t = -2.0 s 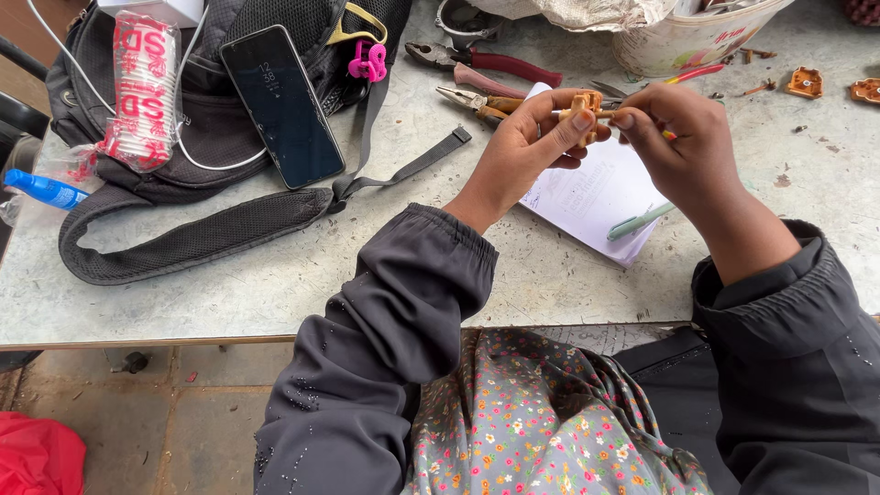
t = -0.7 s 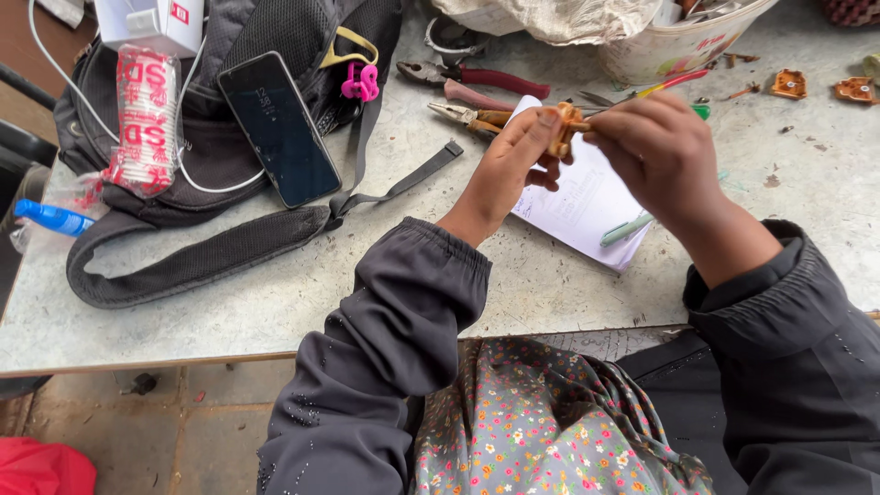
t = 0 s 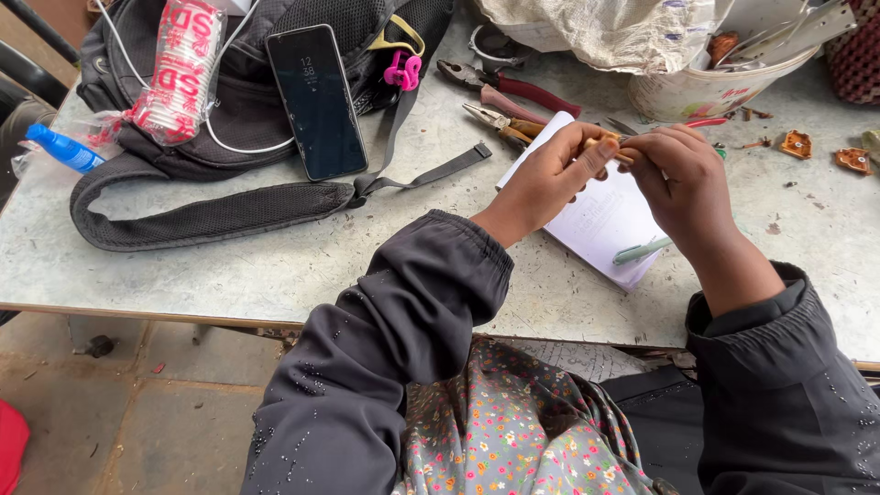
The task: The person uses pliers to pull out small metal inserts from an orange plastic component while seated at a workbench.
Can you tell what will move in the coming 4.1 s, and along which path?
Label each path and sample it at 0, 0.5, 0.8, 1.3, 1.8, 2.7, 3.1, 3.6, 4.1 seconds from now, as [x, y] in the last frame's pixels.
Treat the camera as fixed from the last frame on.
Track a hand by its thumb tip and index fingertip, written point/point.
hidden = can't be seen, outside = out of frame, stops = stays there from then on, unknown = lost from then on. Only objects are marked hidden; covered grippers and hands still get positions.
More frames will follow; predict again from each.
orange plastic plug component with metal pins: [606, 147] [603, 144] [600, 139] [606, 140] [624, 157] outside outside outside outside
left hand: [610, 146]/[614, 148] [601, 134]/[609, 142] [590, 122]/[604, 147] [599, 135]/[611, 139] [627, 167]/[629, 145] outside outside outside outside
right hand: [613, 149]/[615, 140] [614, 146]/[617, 148] [618, 144]/[622, 138] [626, 151]/[630, 140] [634, 166]/[647, 159] outside outside outside outside

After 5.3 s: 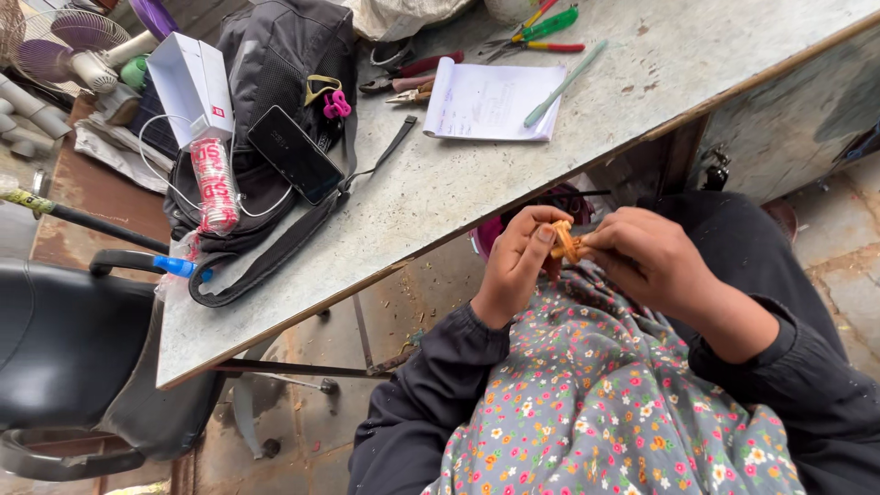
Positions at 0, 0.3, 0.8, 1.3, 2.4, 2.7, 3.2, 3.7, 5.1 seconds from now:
orange plastic plug component with metal pins: [564, 241] [566, 245] [555, 242] [555, 253] [555, 226] [565, 222] [576, 230] [573, 231] [311, 160]
orange-handled long-nose pliers: [419, 94] [419, 94] [419, 94] [419, 94] [419, 94] [419, 94] [419, 94] [419, 94] [446, 96]
left hand: [550, 224]/[564, 220] [588, 265]/[580, 216] [573, 270]/[566, 216] [576, 275]/[566, 238] [577, 241]/[561, 206] [576, 246]/[565, 201] [584, 253]/[585, 204] [584, 257]/[577, 207] [295, 175]/[305, 143]
right hand: [589, 258]/[595, 244] [584, 248]/[598, 243] [619, 228]/[596, 225] [569, 261]/[579, 253] [578, 241]/[572, 225] [587, 229]/[591, 219] [601, 223]/[602, 221] [596, 223]/[602, 221] [451, 106]/[456, 90]

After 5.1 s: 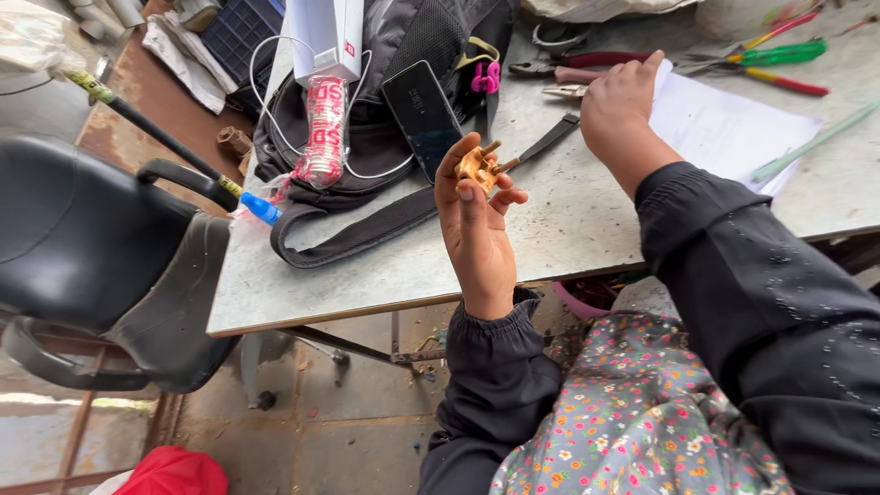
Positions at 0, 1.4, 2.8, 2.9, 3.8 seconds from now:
orange plastic plug component with metal pins: [480, 168] [867, 160] outside outside outside
orange-handled long-nose pliers: [588, 92] outside outside outside outside
left hand: [465, 187]/[469, 141] outside outside outside outside
right hand: [597, 106]/[606, 88] outside outside outside outside

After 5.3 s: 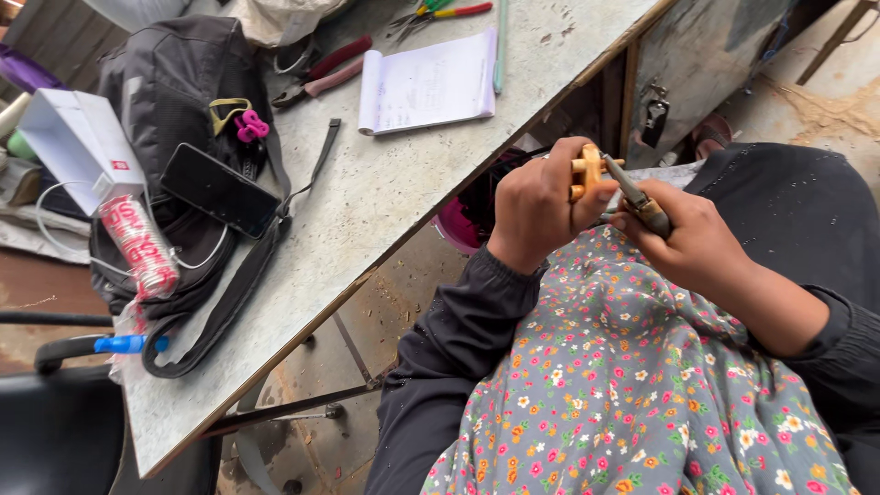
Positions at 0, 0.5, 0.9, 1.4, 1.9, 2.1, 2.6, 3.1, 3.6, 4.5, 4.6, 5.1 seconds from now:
orange plastic plug component with metal pins: [590, 170] [580, 159] [572, 150] [536, 169] [503, 206] [481, 200] [483, 213] [471, 199] [477, 189] [482, 204] [472, 192] [474, 188]
orange-handled long-nose pliers: [646, 209] [658, 190] [648, 192] [611, 196] [549, 216] [552, 209] [541, 219] [548, 207] [544, 206] [540, 207] [540, 205] [529, 214]
left hand: [620, 184]/[590, 145] [599, 146]/[589, 166] [592, 157]/[580, 147] [577, 189]/[529, 126] [480, 174]/[519, 232] [493, 226]/[448, 163] [498, 207]/[479, 191] [495, 227]/[470, 175] [454, 172]/[488, 230] [464, 185]/[490, 205] [464, 187]/[484, 196] [500, 198]/[462, 170]
right hand: [618, 220]/[620, 198] [631, 191]/[648, 169] [624, 191]/[641, 169] [586, 199]/[598, 184] [531, 218]/[534, 202] [535, 215]/[538, 198] [525, 222]/[529, 203] [530, 219]/[533, 198] [518, 208]/[529, 191] [523, 205]/[525, 189] [520, 207]/[526, 186] [513, 231]/[497, 194]

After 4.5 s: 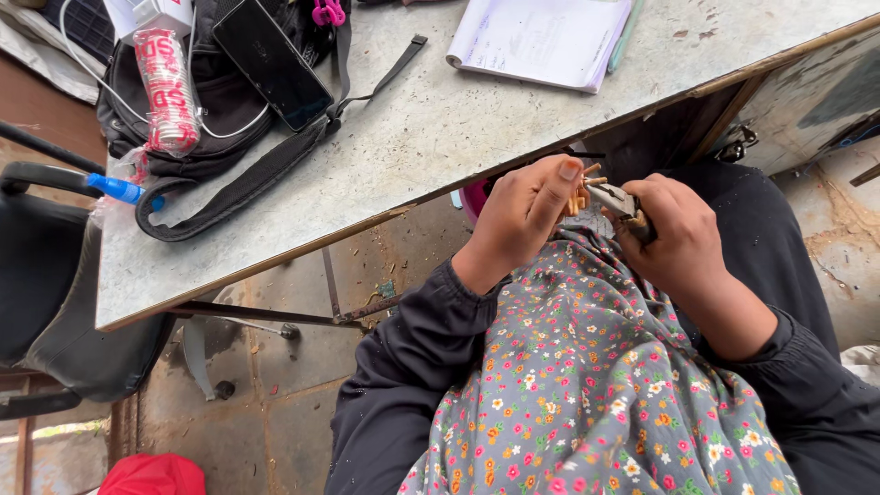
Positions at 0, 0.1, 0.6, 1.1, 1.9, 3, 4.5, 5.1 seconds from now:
orange plastic plug component with metal pins: [576, 193] [574, 176] [576, 171] [578, 201] [595, 198] [566, 127] [746, 211] [739, 214]
orange-handled long-nose pliers: [637, 217] [636, 216] [621, 221] [643, 220] [665, 220] [717, 146] [751, 28] [751, 28]
left hand: [573, 165]/[578, 196] [576, 166]/[576, 184] [602, 192]/[570, 148] [572, 163]/[567, 207] [622, 210]/[601, 181] [544, 92]/[587, 143] [759, 236]/[785, 173] [754, 241]/[777, 182]
right hand: [606, 209]/[617, 193] [601, 210]/[619, 190] [588, 232]/[581, 188] [625, 219]/[627, 193] [637, 208]/[650, 193] [685, 150]/[710, 120] [752, 224]/[748, 199] [755, 224]/[723, 222]

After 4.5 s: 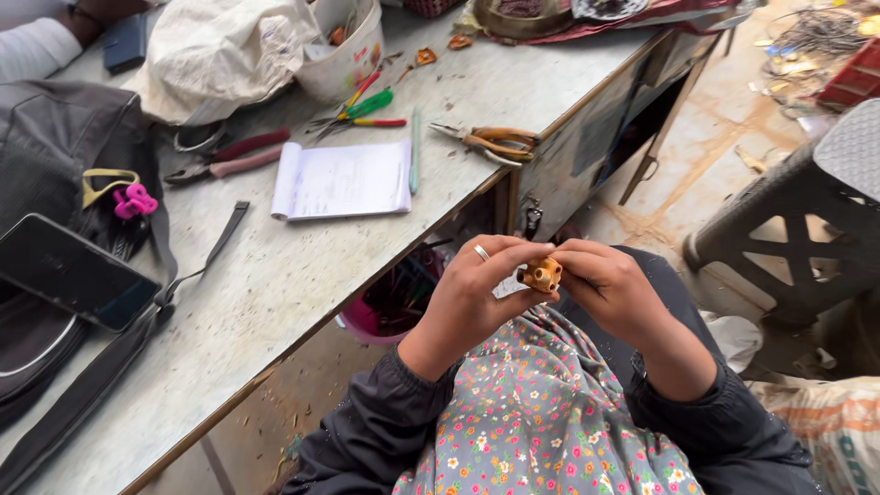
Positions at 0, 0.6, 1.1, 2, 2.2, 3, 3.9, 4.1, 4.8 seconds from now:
orange plastic plug component with metal pins: [542, 275] [542, 276] [526, 280] [438, 292] [427, 288] [425, 286] [429, 283] stops
left hand: [553, 295]/[545, 248] [553, 299]/[544, 254] [537, 305]/[530, 265] [459, 327]/[441, 284] [445, 311]/[434, 274] [438, 309]/[419, 271] [442, 307]/[421, 273] [440, 306]/[421, 270] [434, 303]/[421, 269]
right hand: [555, 279]/[545, 262] [560, 275]/[542, 279] [557, 272]/[555, 258] [472, 285]/[469, 278] [457, 294]/[458, 284] [452, 290]/[441, 274] [454, 286]/[449, 283] stops

